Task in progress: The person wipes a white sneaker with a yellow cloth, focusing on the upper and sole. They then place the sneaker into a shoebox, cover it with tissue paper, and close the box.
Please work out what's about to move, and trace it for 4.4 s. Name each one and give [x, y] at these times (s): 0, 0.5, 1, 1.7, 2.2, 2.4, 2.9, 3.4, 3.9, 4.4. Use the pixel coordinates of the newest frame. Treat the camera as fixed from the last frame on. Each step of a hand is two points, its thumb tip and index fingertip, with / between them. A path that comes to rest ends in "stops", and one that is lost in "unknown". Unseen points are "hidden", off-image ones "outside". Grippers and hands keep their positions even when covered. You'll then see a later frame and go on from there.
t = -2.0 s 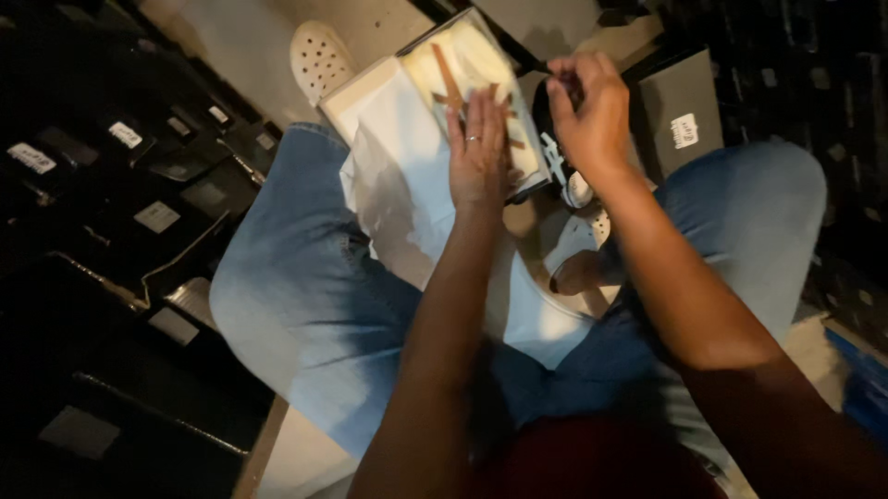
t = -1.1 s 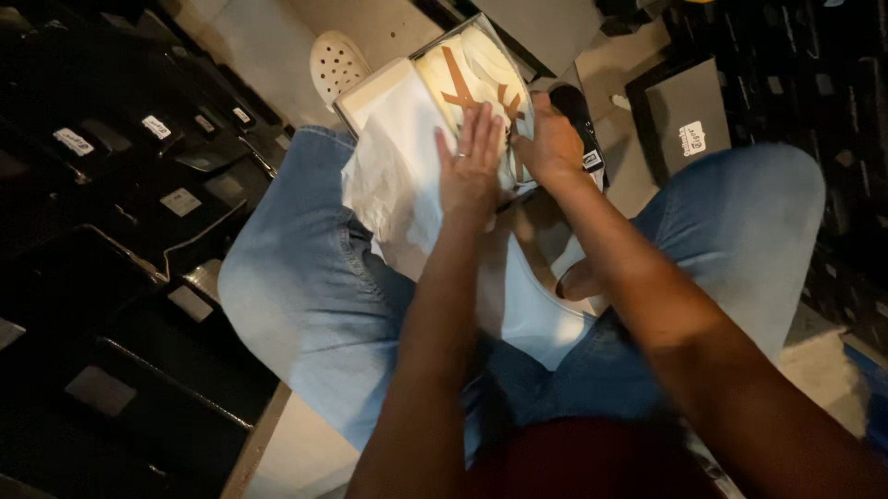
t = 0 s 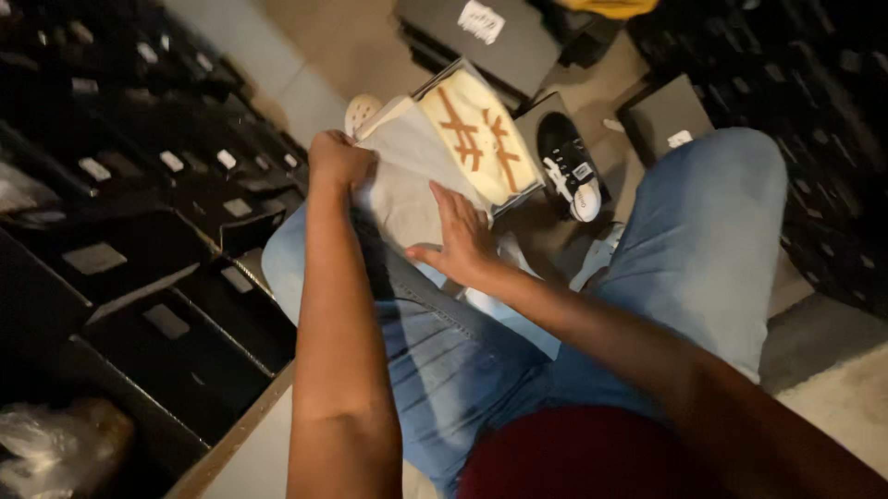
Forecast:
black shoebox with white interior and hinged lid: [451, 150] [451, 150] [451, 150] [460, 171] [618, 263] [641, 399] outside outside stops
white tissue paper sheet: [407, 180] [489, 152] [522, 121] [503, 125] [650, 90] [623, 249] [600, 340] [574, 326] [581, 360] [572, 382]
left hand: [378, 164]/[366, 152] [477, 85]/[478, 78] [438, 42]/[415, 28] [426, 126]/[397, 92] [446, 347]/[366, 210] [477, 470]/[415, 367] [507, 484]/[499, 417] [461, 411]/[438, 435] [440, 429]/[425, 446] outside/[536, 491]
right hand: [414, 261]/[433, 191] [526, 154]/[551, 133] [599, 150]/[593, 177] [531, 118]/[545, 158] [815, 176]/[796, 142] [762, 347]/[750, 286] [719, 402]/[719, 377] [684, 356]/[739, 411] [758, 387]/[778, 330] outside/[575, 461]

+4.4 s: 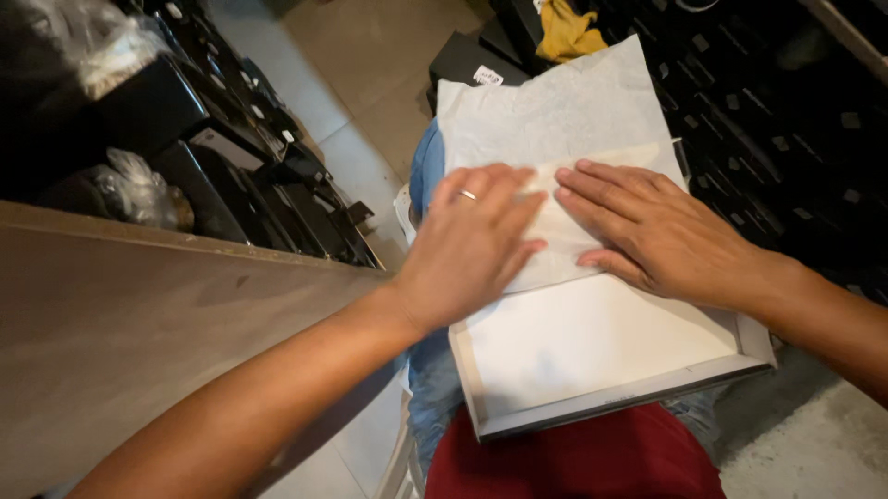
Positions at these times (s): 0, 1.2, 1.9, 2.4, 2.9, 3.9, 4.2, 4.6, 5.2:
black shoebox with white interior and hinged lid: [594, 291] [594, 291] [594, 291] [594, 291] [594, 291] [594, 291] [594, 291] [623, 299] [649, 327]
white tissue paper sheet: [558, 164] [577, 159] [606, 238] [581, 216] [585, 207] [573, 216] [580, 221] [588, 233] [601, 270]
left hand: [536, 244]/[534, 196] [467, 206]/[458, 151] [493, 275]/[480, 255] [490, 260]/[438, 179] [516, 240]/[519, 198] [568, 291]/[517, 190] [576, 256]/[507, 221] [572, 280]/[518, 210] [592, 338]/[548, 252]
right hand: [587, 264]/[562, 196] [682, 152]/[664, 86] [740, 205]/[731, 197] [663, 156]/[670, 185] [646, 135]/[655, 117] [595, 168]/[580, 153] [582, 175]/[568, 166] [587, 206]/[558, 161] [590, 224]/[572, 188]

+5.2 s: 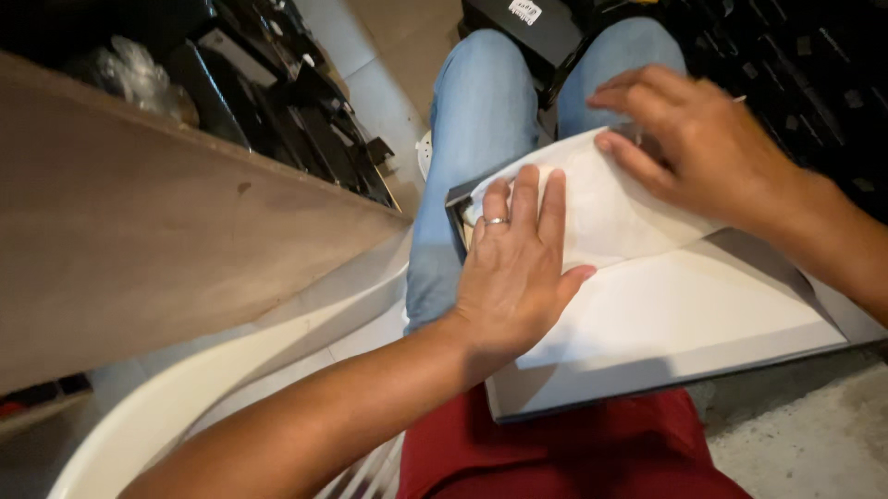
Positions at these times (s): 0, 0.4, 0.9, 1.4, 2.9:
white tissue paper sheet: [610, 201] [612, 218] [612, 226] [617, 221] [645, 184]
left hand: [594, 279]/[558, 181] [605, 275]/[562, 185] [604, 254]/[556, 191] [597, 248]/[523, 215] [610, 183]/[589, 129]
right hand: [606, 151]/[593, 110] [633, 224]/[599, 201] [616, 213]/[569, 179] [694, 194]/[648, 165] [815, 99]/[785, 81]

